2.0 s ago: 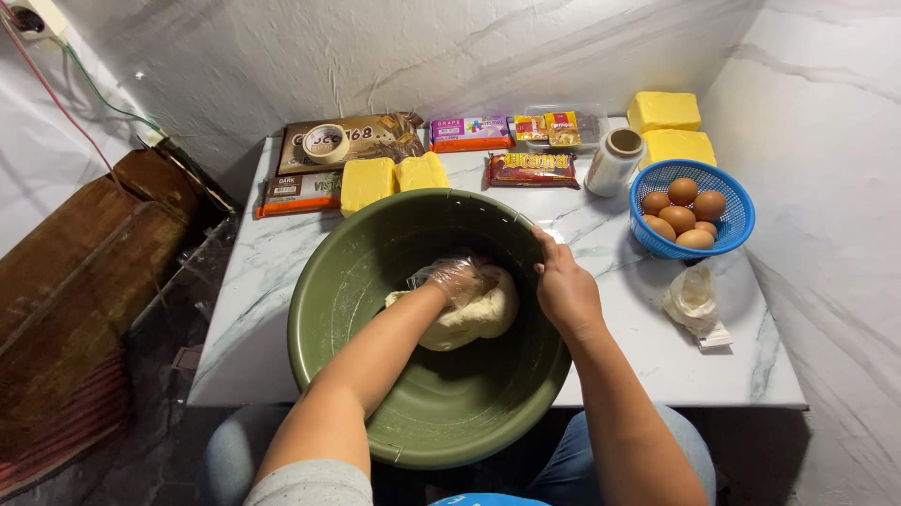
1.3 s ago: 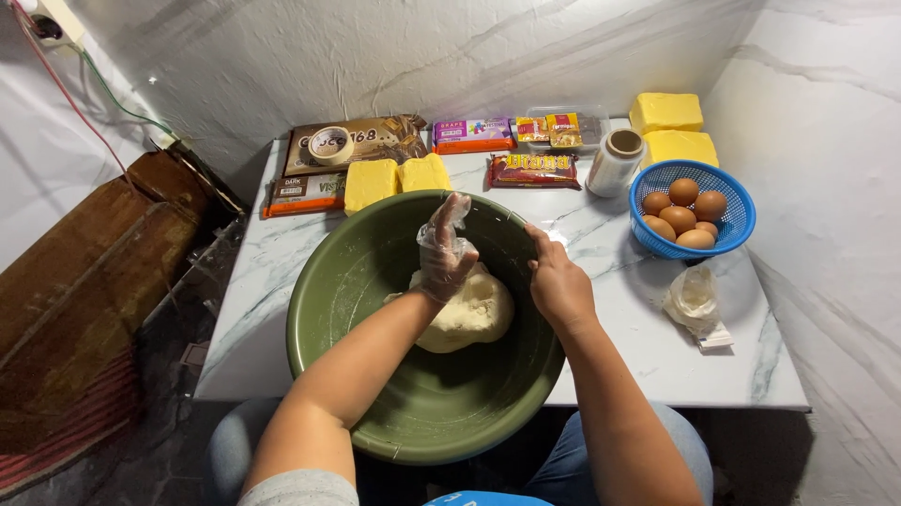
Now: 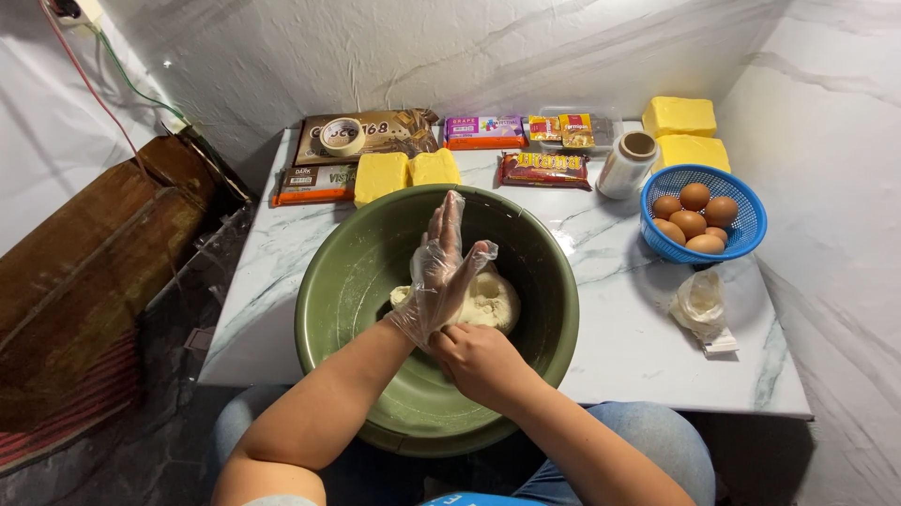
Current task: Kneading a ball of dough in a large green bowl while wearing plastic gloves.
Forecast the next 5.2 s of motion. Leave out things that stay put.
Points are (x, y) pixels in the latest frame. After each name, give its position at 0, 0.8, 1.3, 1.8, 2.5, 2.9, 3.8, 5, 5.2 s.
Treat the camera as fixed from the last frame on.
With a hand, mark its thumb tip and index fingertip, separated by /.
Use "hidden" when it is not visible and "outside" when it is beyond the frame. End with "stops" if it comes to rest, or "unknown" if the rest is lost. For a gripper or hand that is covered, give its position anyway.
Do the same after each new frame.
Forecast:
ball of pale dough: (467, 301) (467, 301) (467, 301) (467, 301) (465, 309) (464, 311) (438, 352) (465, 334) (468, 325)
left hand: (485, 248)/(451, 195) (430, 227)/(433, 200) (499, 282)/(509, 229) (515, 306)/(517, 246) (514, 290)/(489, 272) (508, 308)/(497, 290) (413, 391)/(408, 367) (482, 343)/(471, 334) (483, 325)/(477, 319)
right hand: (436, 353)/(443, 352) (430, 364)/(439, 363) (423, 345)/(436, 310) (431, 380)/(408, 380) (527, 275)/(528, 237) (562, 284)/(538, 229) (549, 270)/(533, 227) (557, 285)/(525, 242) (556, 285)/(526, 242)

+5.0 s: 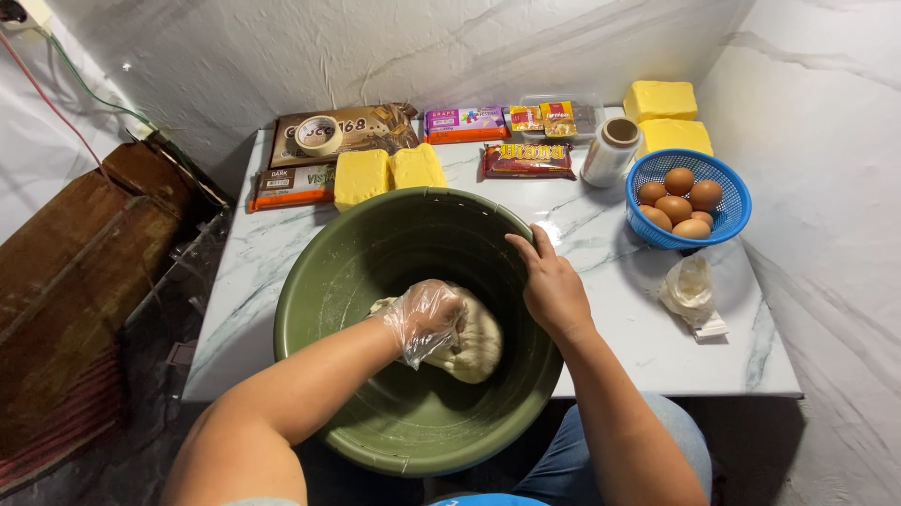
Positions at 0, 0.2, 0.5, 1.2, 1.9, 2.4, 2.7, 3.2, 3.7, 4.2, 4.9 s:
ball of pale dough: (453, 335) (456, 325) (457, 324) (445, 316) (464, 309) stops
left hand: (472, 340)/(460, 332) (472, 322)/(466, 316) (472, 324)/(468, 315) (451, 245)/(474, 261) (430, 213)/(478, 207) (400, 215)/(439, 179) (378, 209)/(418, 176) (434, 221)/(447, 171) (505, 289)/(506, 232) (498, 296)/(491, 237) (471, 295)/(494, 267)
right hand: (544, 279)/(510, 236) (544, 279)/(511, 237) (544, 276)/(513, 237) (519, 256)/(518, 224) (441, 311)/(453, 299) (412, 353)/(419, 349) (433, 328)/(447, 324) (400, 384)/(434, 387) (442, 318)/(430, 304) (428, 328)/(421, 315) (412, 394)/(407, 401)

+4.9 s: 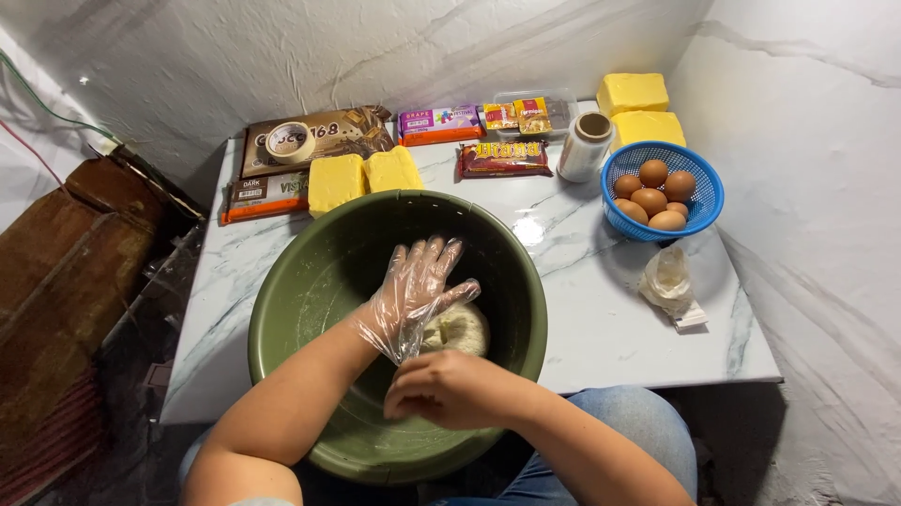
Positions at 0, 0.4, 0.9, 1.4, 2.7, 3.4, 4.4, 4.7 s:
ball of pale dough: (439, 329) (424, 329) (411, 319) (421, 326) (401, 308) (429, 337) stops
left hand: (455, 298)/(476, 269) (486, 308)/(470, 303) (500, 351)/(490, 343) (451, 348)/(458, 326) (405, 277)/(410, 267) (436, 306)/(453, 303) (455, 301)/(478, 278) (428, 252)/(455, 214)
right hand: (394, 407)/(390, 415) (491, 269)/(488, 247) (513, 274)/(493, 247) (516, 273)/(493, 248) (515, 274)/(494, 250) (520, 277)/(496, 249) (514, 274)/(487, 256) (499, 258)/(482, 239)

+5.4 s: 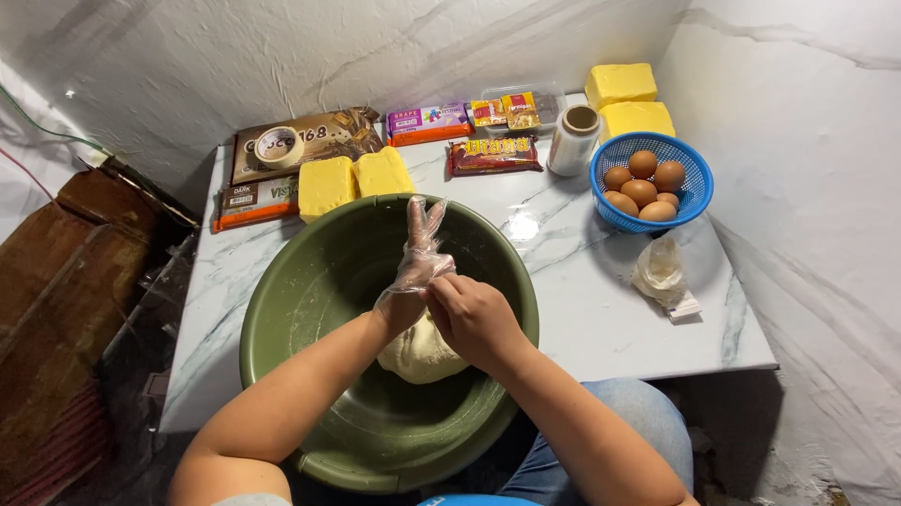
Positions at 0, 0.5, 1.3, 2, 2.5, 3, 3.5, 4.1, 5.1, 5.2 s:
left hand: (452, 258)/(411, 199) (454, 263)/(432, 196) (469, 291)/(455, 197) (462, 274)/(434, 200) (449, 270)/(417, 191) (462, 270)/(432, 202) (452, 256)/(414, 192) (458, 256)/(418, 196) (430, 234)/(402, 192) (426, 235)/(400, 195)
right hand: (427, 299)/(435, 300) (404, 322)/(423, 304) (429, 299)/(424, 310) (427, 331)/(425, 344) (451, 278)/(450, 250) (472, 257)/(462, 246) (425, 299)/(422, 294) (404, 322)/(396, 307) (394, 337)/(400, 286) (397, 337)/(404, 287)

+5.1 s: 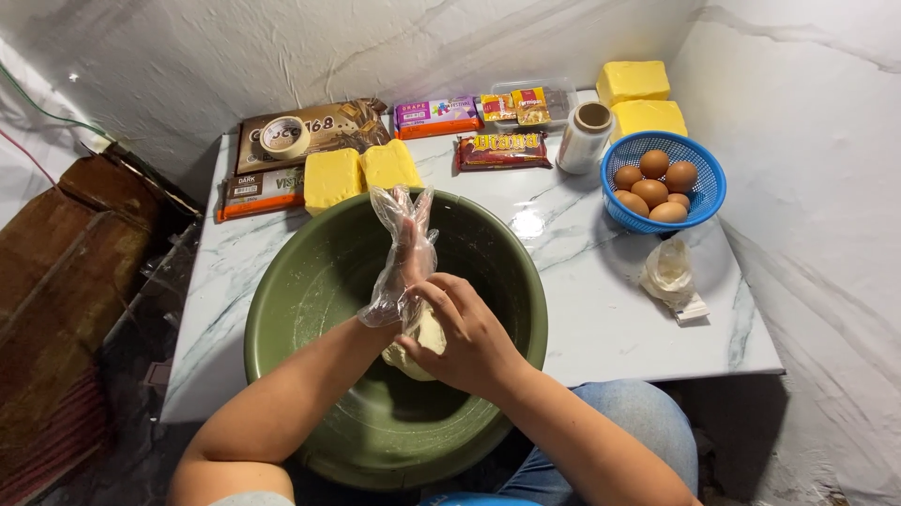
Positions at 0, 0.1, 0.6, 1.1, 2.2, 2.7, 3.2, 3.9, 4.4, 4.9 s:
ball of pale dough: (421, 342) (421, 342) (421, 342) (421, 342) (421, 342) (428, 342) (424, 339) (426, 322) (423, 318) (462, 325)
left hand: (438, 232)/(409, 188) (434, 232)/(407, 191) (390, 219)/(383, 186) (356, 215)/(374, 179) (433, 236)/(437, 186) (495, 332)/(481, 311) (496, 361)/(487, 322) (424, 256)/(434, 273) (431, 273)/(442, 292) (449, 285)/(458, 297)
right hand: (399, 336)/(407, 284) (403, 335)/(411, 285) (418, 334)/(401, 329) (404, 344)/(422, 305) (394, 391)/(421, 391) (492, 258)/(499, 232) (512, 259)/(500, 227) stops

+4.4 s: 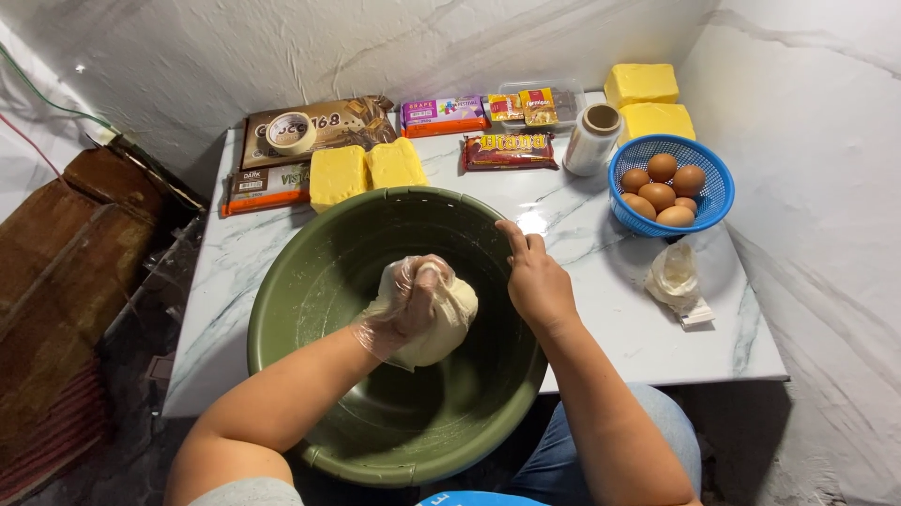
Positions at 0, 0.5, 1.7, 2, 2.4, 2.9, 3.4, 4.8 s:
ball of pale dough: (429, 315) (468, 322) (425, 341) (424, 338) (431, 338) (429, 338) (425, 340) (417, 300)
left hand: (437, 270)/(448, 290) (455, 283)/(464, 294) (403, 345)/(378, 343) (399, 336)/(378, 332) (424, 328)/(394, 329) (402, 251)/(425, 253) (454, 395)/(484, 343) (410, 231)/(414, 258)

